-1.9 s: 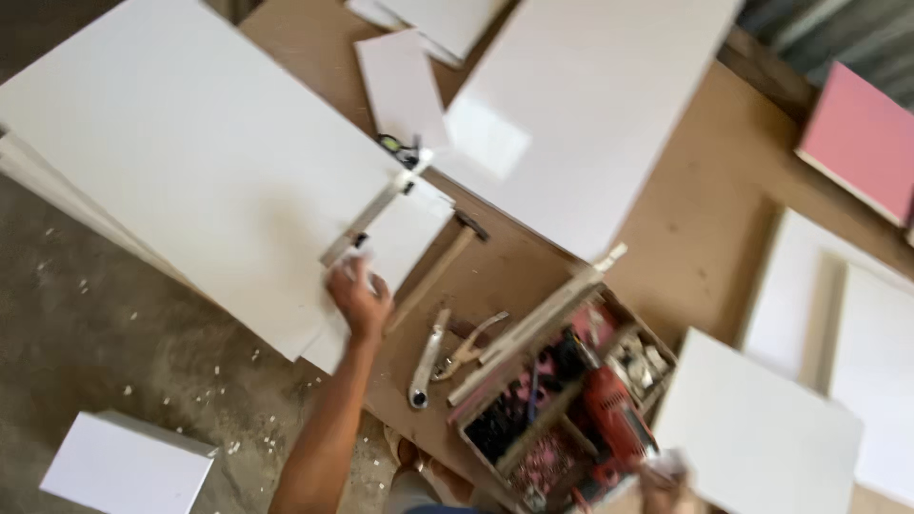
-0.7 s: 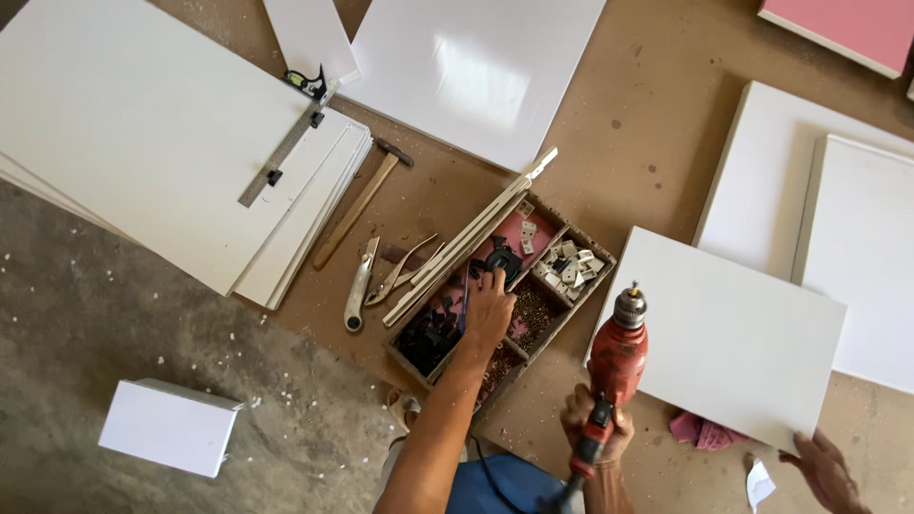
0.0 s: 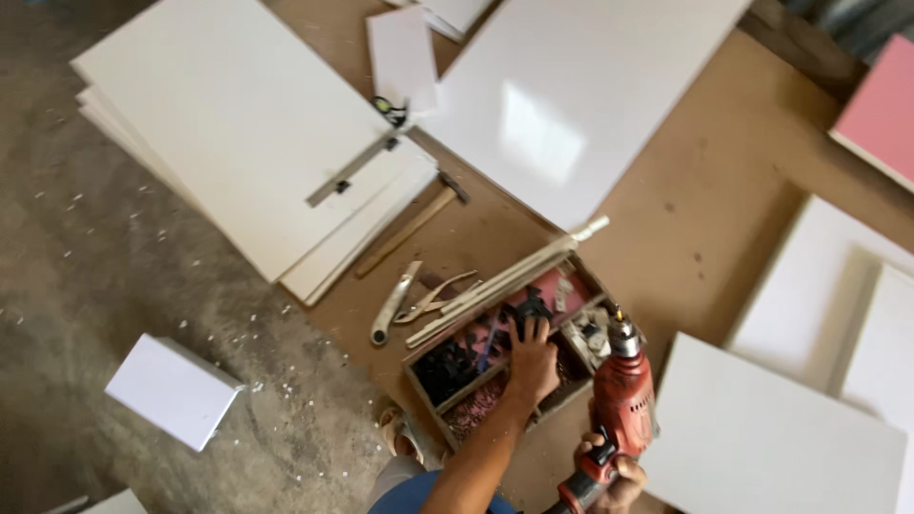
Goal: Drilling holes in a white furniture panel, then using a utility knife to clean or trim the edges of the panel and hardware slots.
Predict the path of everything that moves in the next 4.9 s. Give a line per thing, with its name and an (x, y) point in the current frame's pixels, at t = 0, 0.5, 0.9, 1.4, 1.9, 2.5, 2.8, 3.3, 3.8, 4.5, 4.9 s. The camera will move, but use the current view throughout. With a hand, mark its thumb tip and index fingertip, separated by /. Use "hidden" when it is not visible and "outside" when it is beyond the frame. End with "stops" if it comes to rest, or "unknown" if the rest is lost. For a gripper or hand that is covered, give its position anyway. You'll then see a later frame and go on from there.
red and black corded power drill: (621, 407) (561, 384) (490, 373) (418, 328) (401, 308) (347, 218) (319, 180) (312, 170) (313, 165) (306, 154) (308, 156)
left hand: (552, 369)/(551, 359) (535, 362)/(531, 374) (371, 310)/(375, 307) (325, 271)/(334, 273) (323, 243)/(330, 252) (310, 174)/(311, 194) (350, 184)/(335, 188) (348, 186)/(336, 189) (346, 186)/(335, 187) stops
right hand: (619, 469)/(612, 413) (568, 449)/(577, 399) (498, 425)/(513, 373) (415, 383)/(442, 329) (392, 355)/(423, 312) (338, 251)/(369, 205) (306, 214)/(334, 176) (306, 201)/(331, 157) (309, 196)/(330, 152) (310, 194)/(319, 146) (311, 194)/(320, 145)

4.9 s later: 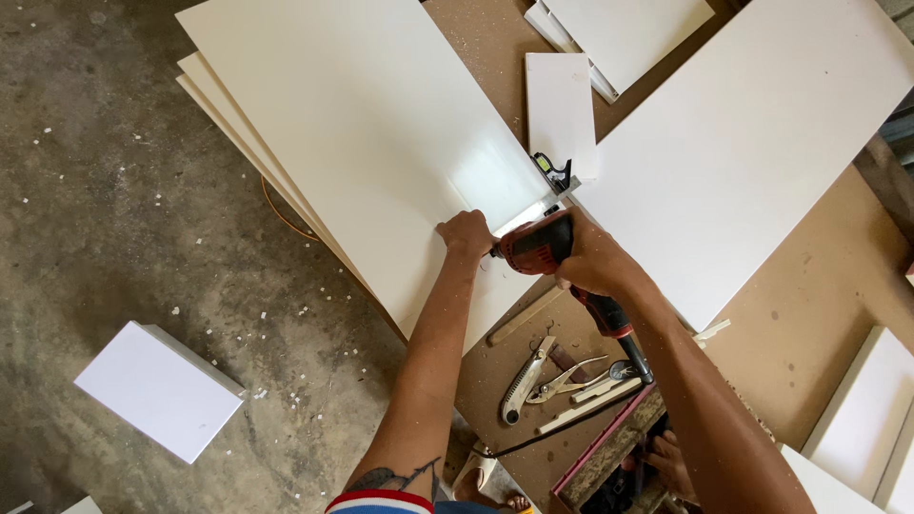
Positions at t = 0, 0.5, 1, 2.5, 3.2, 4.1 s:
red and black corded power drill: (547, 248) (546, 248) (545, 250) (546, 253) (562, 244) (601, 348)
left hand: (495, 247)/(483, 244) (495, 246)/(484, 243) (497, 247)/(484, 241) (480, 265)/(474, 252) (473, 266)/(468, 254) (469, 265)/(465, 239)
right hand: (558, 300)/(554, 235) (558, 301)/(552, 235) (556, 304)/(554, 239) (555, 307)/(553, 243) (572, 288)/(586, 221) (603, 366)/(600, 351)

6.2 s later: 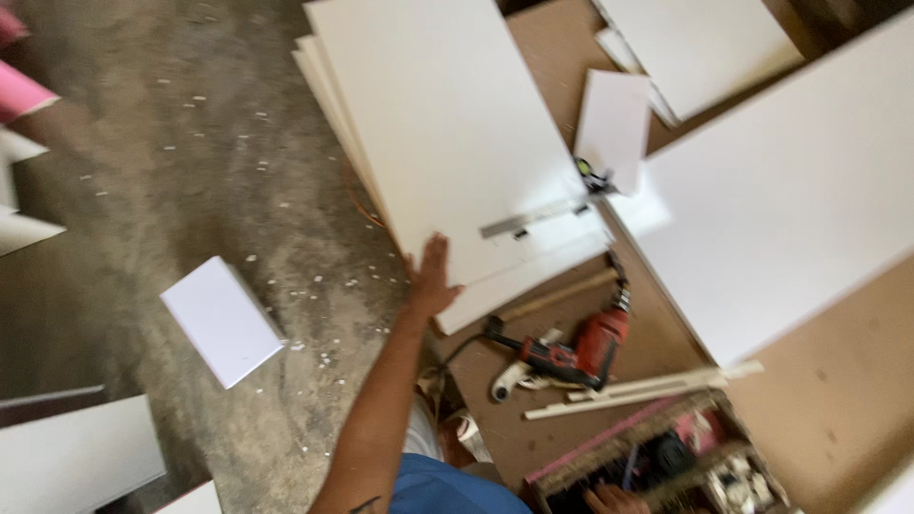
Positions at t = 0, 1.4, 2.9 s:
right hand: (591, 500)/(583, 495) (621, 269)/(632, 278) (654, 297)/(647, 309)

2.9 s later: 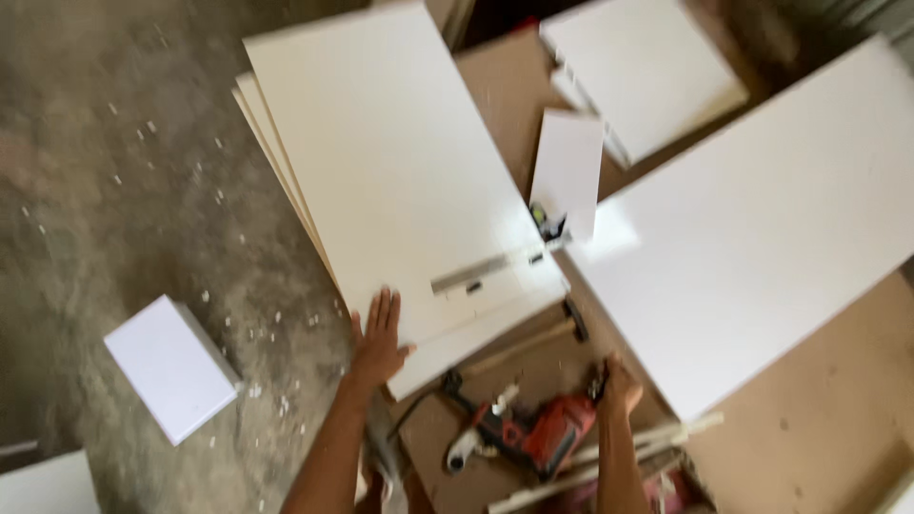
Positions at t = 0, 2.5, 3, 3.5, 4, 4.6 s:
silver and black utility knife: (473, 437) (415, 454) (503, 427) (466, 447) (438, 497) outside
small black plastic fitting: (603, 376) hidden hidden (441, 459) outside outside
left hand: (415, 352)/(397, 300) (390, 506)/(399, 477) (470, 492)/(471, 428) (443, 500)/(449, 459) outside/(352, 505) outside/(383, 501)

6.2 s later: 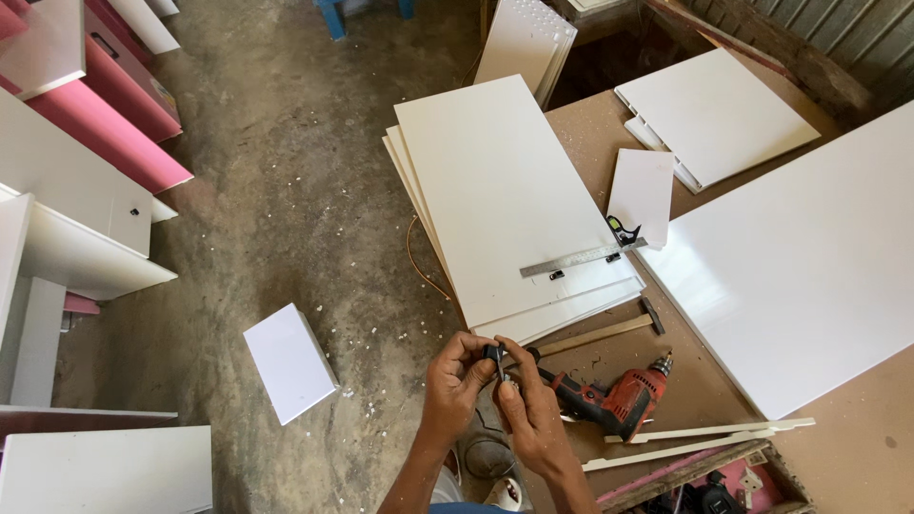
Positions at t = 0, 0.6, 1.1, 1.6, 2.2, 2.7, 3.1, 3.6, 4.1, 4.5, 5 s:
silver and black utility knife: (506, 378) (510, 378) (534, 412) (527, 407) (525, 416) (508, 418) (503, 416) (487, 387) (510, 399) (521, 381) (548, 400)
small black plastic fitting: (491, 353) (496, 359) (512, 373) (508, 345) (489, 337) (479, 340) (473, 340) (469, 351) (487, 342) (502, 339) (515, 340)
left hand: (493, 364)/(498, 356) (499, 369)/(502, 360) (515, 385)/(518, 373) (505, 355)/(511, 341) (493, 351)/(493, 339) (481, 348)/(483, 339) (475, 348)/(477, 338) (471, 359)/(476, 349) (487, 351)/(490, 339) (501, 347)/(504, 338) (515, 357)/(514, 339)
right hand: (504, 389)/(499, 344) (511, 383)/(500, 354) (529, 361)/(518, 363) (531, 364)/(514, 336) (535, 365)/(508, 322) (513, 373)/(484, 327) (498, 379)/(485, 334) (488, 376)/(472, 347) (510, 366)/(487, 330) (520, 361)/(506, 342) (554, 357)/(528, 325)

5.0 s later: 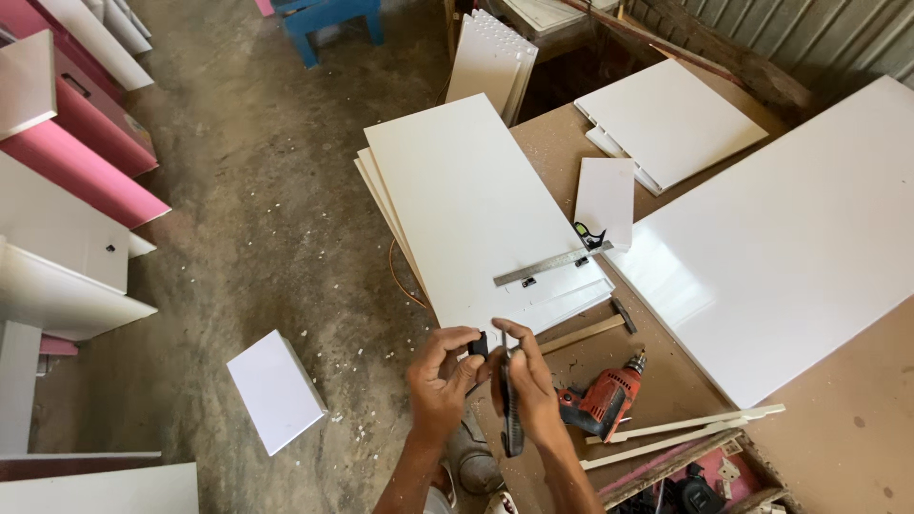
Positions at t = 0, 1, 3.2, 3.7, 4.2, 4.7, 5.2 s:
red and black corded power drill: (607, 400) (607, 400) (615, 404) (631, 395) (552, 344) (466, 296) (455, 294)
silver and black utility knife: (510, 401) (505, 435) (604, 421) stops
small black plastic fitting: (478, 346) (475, 355) (442, 315) (447, 315) (448, 318) stops
left hand: (478, 362)/(477, 345) (477, 375)/(474, 372) (449, 319)/(448, 311) (454, 320)/(451, 309) stops
right hand: (515, 359)/(492, 330) (491, 362)/(467, 372) (605, 401)/(601, 404) (619, 435)/(609, 415) (519, 393)/(549, 342) (462, 335)/(471, 295) (456, 327)/(464, 288)

